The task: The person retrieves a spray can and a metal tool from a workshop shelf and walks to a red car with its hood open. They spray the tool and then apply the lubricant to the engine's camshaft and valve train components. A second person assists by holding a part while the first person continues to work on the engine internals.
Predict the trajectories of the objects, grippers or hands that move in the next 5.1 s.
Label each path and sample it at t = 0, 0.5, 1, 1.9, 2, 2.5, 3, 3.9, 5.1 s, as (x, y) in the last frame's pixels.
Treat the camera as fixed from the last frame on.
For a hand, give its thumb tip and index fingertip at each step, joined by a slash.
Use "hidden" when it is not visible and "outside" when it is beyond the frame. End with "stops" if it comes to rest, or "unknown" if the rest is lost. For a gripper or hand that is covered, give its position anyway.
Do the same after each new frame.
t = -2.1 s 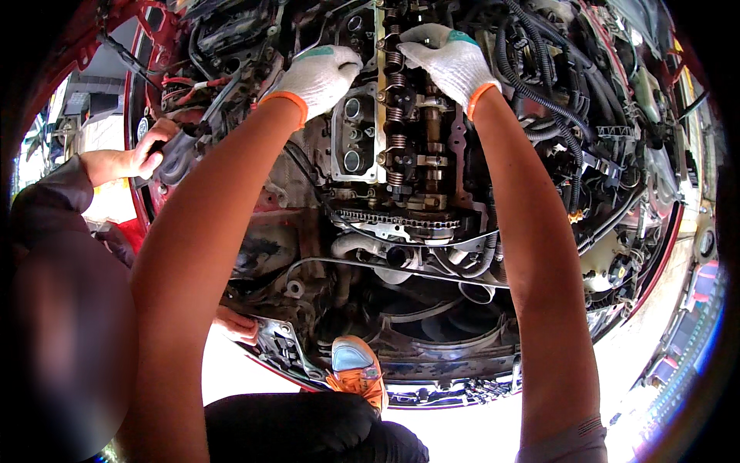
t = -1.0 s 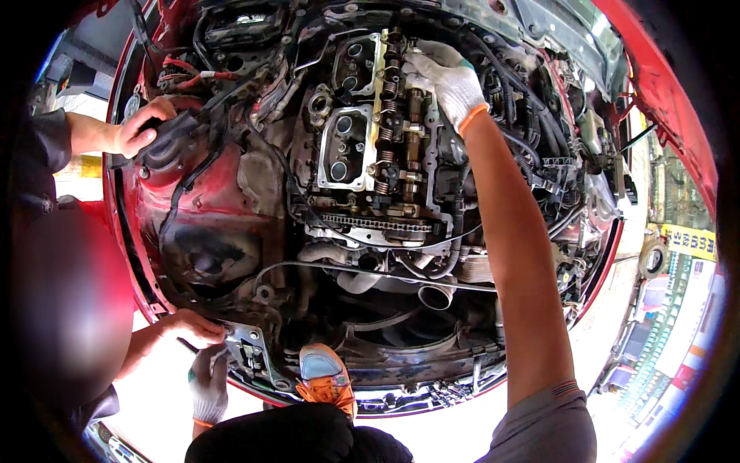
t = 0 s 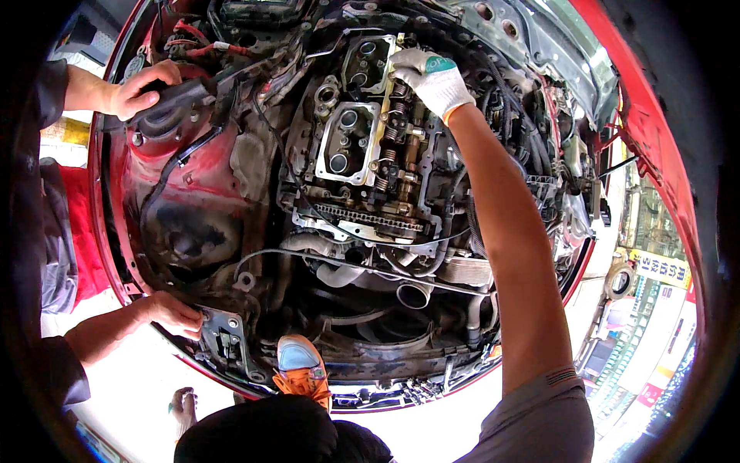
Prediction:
small dark metal tool: (186, 396) (187, 399) (191, 398) (190, 397) (192, 397) (191, 394) (179, 370) hidden hidden
left hand: (189, 315)/(187, 317) (190, 329)/(193, 328) (187, 330)/(189, 328) (186, 325)/(190, 325) (186, 333)/(190, 331) (190, 329)/(191, 325) (183, 354)/(187, 349) (379, 67)/(379, 78) (407, 75)/(395, 80)

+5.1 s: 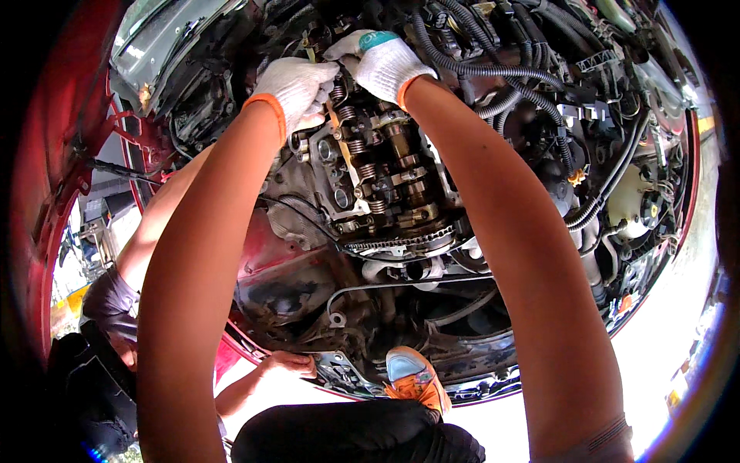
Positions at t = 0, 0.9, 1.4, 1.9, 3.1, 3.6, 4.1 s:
left hand: (337, 65)/(329, 82) (337, 67)/(336, 77) (336, 67)/(334, 74) (324, 98)/(333, 74) (329, 63)/(323, 78) (333, 72)/(325, 67) (309, 97)/(304, 91)
right hand: (339, 57)/(324, 53) (340, 59)/(329, 54) (338, 59)/(329, 54) (343, 92)/(361, 95) (340, 94)/(354, 98) (347, 90)/(358, 93) (347, 91)/(360, 96)

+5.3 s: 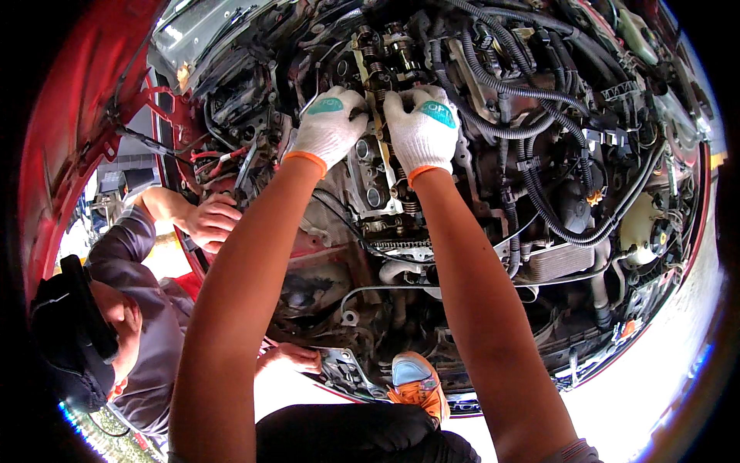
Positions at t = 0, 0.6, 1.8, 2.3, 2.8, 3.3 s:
left hand: (360, 114)/(356, 103) (317, 237)/(320, 221) (360, 373)/(364, 367) (366, 377)/(369, 372) stops
right hand: (394, 95)/(403, 102) (396, 93)/(409, 98) (385, 71)/(391, 59) (377, 70)/(370, 43) (397, 73)/(411, 62) (396, 65)/(405, 56)

